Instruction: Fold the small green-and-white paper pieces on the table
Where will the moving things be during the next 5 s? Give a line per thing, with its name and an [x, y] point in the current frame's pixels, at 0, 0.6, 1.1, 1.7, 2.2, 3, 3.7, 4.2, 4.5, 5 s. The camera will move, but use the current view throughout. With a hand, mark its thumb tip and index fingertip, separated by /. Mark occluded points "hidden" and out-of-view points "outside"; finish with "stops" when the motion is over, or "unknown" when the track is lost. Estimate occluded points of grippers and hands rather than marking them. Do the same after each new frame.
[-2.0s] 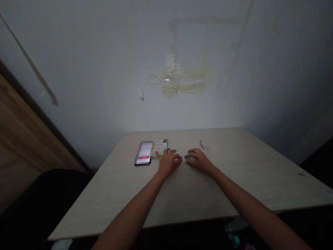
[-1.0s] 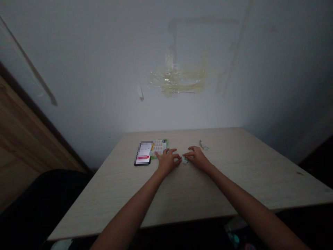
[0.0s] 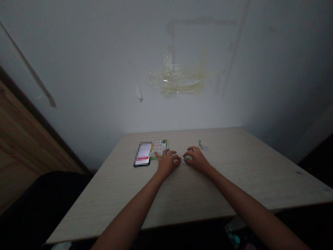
left hand: [181, 161]/[180, 160] [181, 161]/[180, 160] [181, 161]/[180, 160] [180, 161]/[179, 160] [180, 161]/[179, 160] [180, 161]/[180, 160] [180, 160]/[179, 159] [180, 159]/[179, 160] [179, 158]/[178, 158] [177, 155]/[177, 153]
right hand: [185, 159]/[184, 156] [186, 163]/[183, 157] [186, 165]/[184, 158] [186, 162]/[184, 161] [186, 161]/[184, 160] [185, 157]/[182, 155] [185, 159]/[185, 156] [186, 158]/[186, 155] [187, 155]/[188, 156] [189, 153]/[190, 153]

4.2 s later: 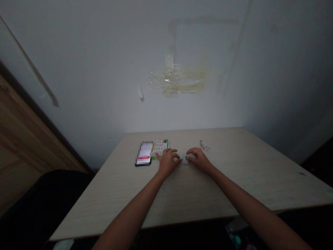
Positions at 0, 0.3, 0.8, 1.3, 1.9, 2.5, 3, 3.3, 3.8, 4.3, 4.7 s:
left hand: [181, 159]/[180, 160] [180, 157]/[179, 158] [178, 154]/[178, 152] [180, 158]/[181, 156] [180, 161]/[180, 158] [181, 163]/[182, 158] [181, 162]/[181, 161] stops
right hand: [187, 158]/[187, 154] [188, 155]/[189, 155] [190, 152]/[191, 153] [188, 159]/[187, 159] [188, 160]/[183, 159] [187, 161]/[184, 160] [187, 160]/[185, 161] [187, 159]/[186, 160] stops

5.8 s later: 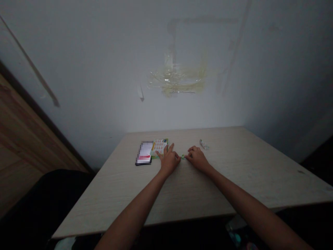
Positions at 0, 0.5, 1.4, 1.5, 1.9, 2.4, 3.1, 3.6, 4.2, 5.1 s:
left hand: [180, 158]/[178, 159] [180, 158]/[182, 156] [183, 161]/[184, 160] stops
right hand: [185, 156]/[188, 159] [186, 156]/[187, 156] [187, 156]/[186, 155] [187, 156]/[185, 155] [189, 155]/[187, 156] [187, 157]/[187, 157] [187, 155]/[186, 153] [190, 153]/[188, 152] [187, 155]/[187, 155] [188, 157]/[187, 155]

